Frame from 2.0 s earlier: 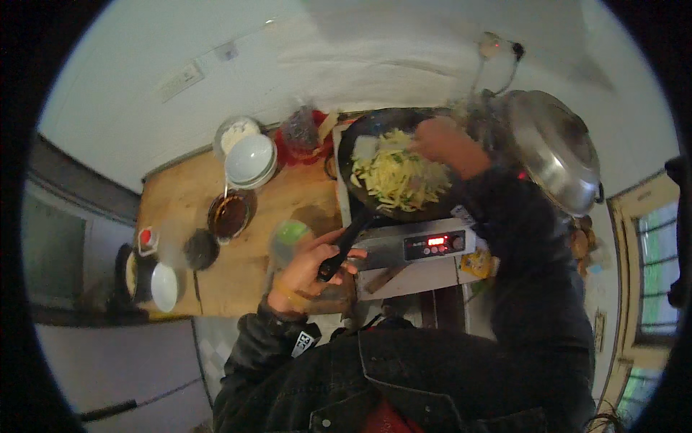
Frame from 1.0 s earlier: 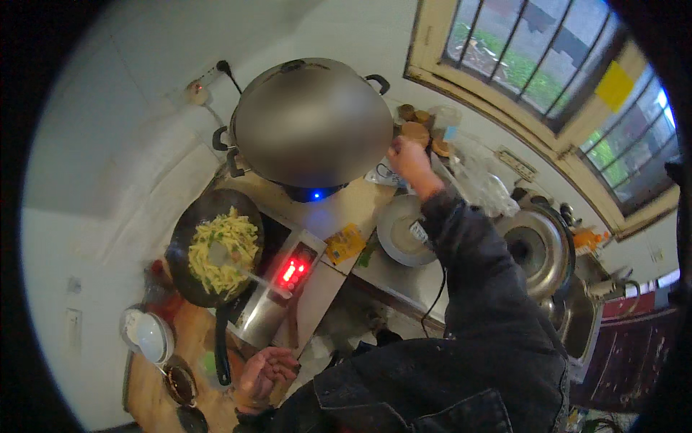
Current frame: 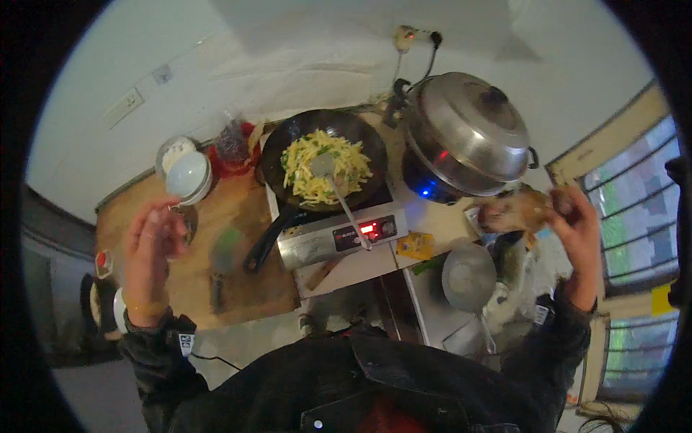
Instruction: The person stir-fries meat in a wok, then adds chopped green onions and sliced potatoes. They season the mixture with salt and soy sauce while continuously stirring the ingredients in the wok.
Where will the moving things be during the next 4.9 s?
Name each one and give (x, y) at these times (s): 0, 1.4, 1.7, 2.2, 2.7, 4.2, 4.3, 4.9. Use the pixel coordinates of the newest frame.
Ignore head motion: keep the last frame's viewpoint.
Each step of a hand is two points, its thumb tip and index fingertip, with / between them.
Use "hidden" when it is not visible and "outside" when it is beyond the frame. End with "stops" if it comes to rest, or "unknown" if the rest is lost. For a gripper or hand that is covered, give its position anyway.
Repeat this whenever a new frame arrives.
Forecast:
metal spatula: (342, 198) (342, 198) (338, 193) (352, 177) (339, 188) (346, 187) (349, 186) (366, 179)
brown sauce bottle: (517, 211) (220, 170) (230, 171) (252, 164) (270, 160) (213, 191) (229, 188) (235, 167)
left hand: (160, 222)/(174, 210) (231, 202)/(221, 161) (229, 199)/(223, 161) (240, 182)/(243, 155) (258, 172)/(262, 153) (226, 196)/(219, 168) (237, 197)/(233, 165) (246, 191)/(241, 152)
right hand: (550, 216)/(552, 195) (323, 173)/(331, 157) (349, 222)/(361, 218) (373, 201)/(379, 201) (356, 211)/(364, 212) (336, 191)/(345, 169) (291, 184)/(297, 151) (240, 133)/(243, 123)

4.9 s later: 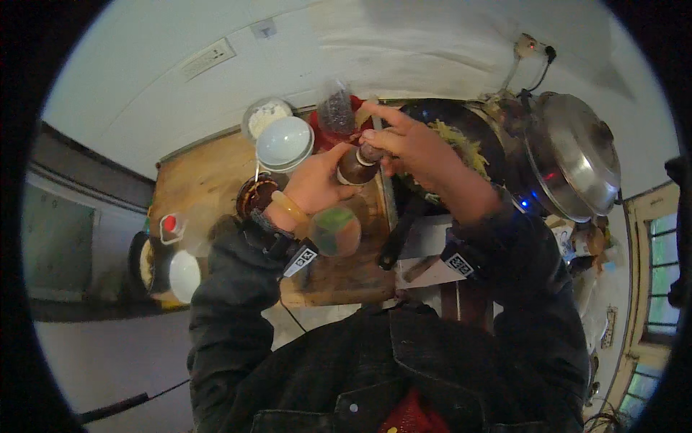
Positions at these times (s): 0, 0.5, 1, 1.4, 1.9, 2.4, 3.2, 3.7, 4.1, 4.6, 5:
metal spatula: (468, 191) (476, 187) (487, 165) (482, 178) (502, 173) (457, 185) (465, 159) (445, 149) (503, 171) (482, 160) (457, 168)
brown sauce bottle: (358, 166) (324, 168) (329, 171) stops
left hand: (358, 190)/(354, 150) (328, 182)/(324, 154) (321, 183)/(318, 185) (401, 217)/(406, 227) (400, 218)/(405, 230) (401, 219)/(405, 235) (401, 224)/(405, 231) (397, 232)/(402, 230) (395, 230)/(400, 229) (392, 229)/(398, 227) (389, 229)/(394, 230)
right hand: (371, 132)/(365, 121) (486, 215)/(498, 216) (510, 183)/(515, 194) (500, 188)/(503, 196) (520, 183)/(522, 190) (463, 174)/(460, 184) (489, 168)/(493, 167) (469, 151)/(467, 150) (519, 173)/(526, 179) (503, 169)/(511, 178) (471, 175)/(481, 184)

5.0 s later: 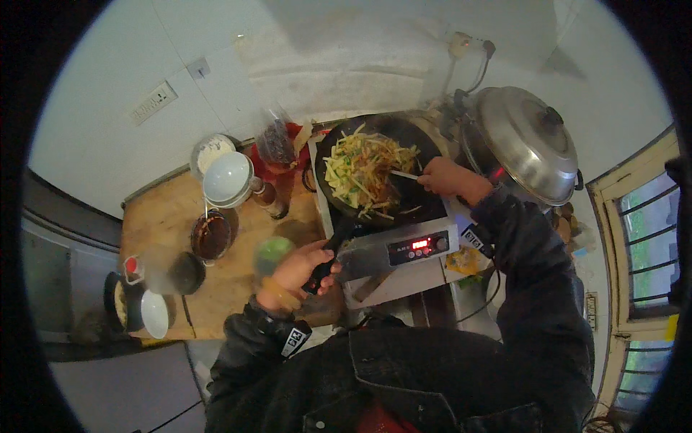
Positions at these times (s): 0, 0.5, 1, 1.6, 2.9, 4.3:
metal spatula: (404, 175) (372, 172) (450, 152) (414, 130) (382, 136) (398, 152)
right hand: (421, 180)/(433, 189) (394, 171)/(405, 174) (470, 148)/(469, 143) (441, 130)/(444, 129) (400, 141)/(416, 146) (419, 156)/(427, 151)

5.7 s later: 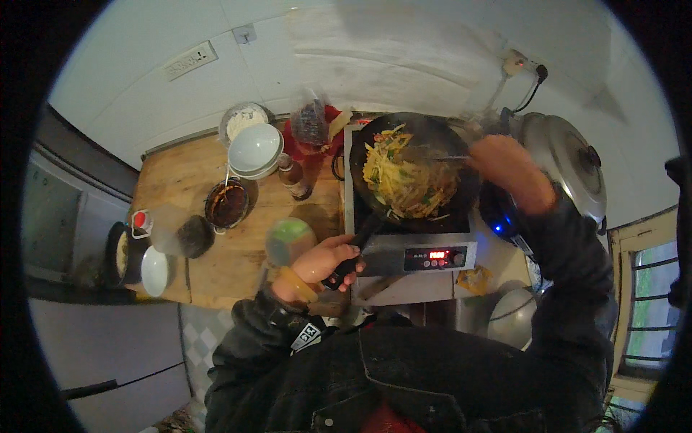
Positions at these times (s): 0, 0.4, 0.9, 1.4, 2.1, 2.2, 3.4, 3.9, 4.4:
metal spatula: (448, 158) (444, 195) (482, 187) (443, 165) (481, 158) (477, 158) (428, 149) (494, 171) (470, 152)
right hand: (478, 162)/(485, 160) (464, 200)/(478, 211) (502, 191)/(517, 203) (464, 178)/(475, 178) (500, 166)/(509, 165) (493, 166)/(502, 164) (439, 152)/(454, 168) (509, 167)/(519, 164) (492, 159)/(500, 159)

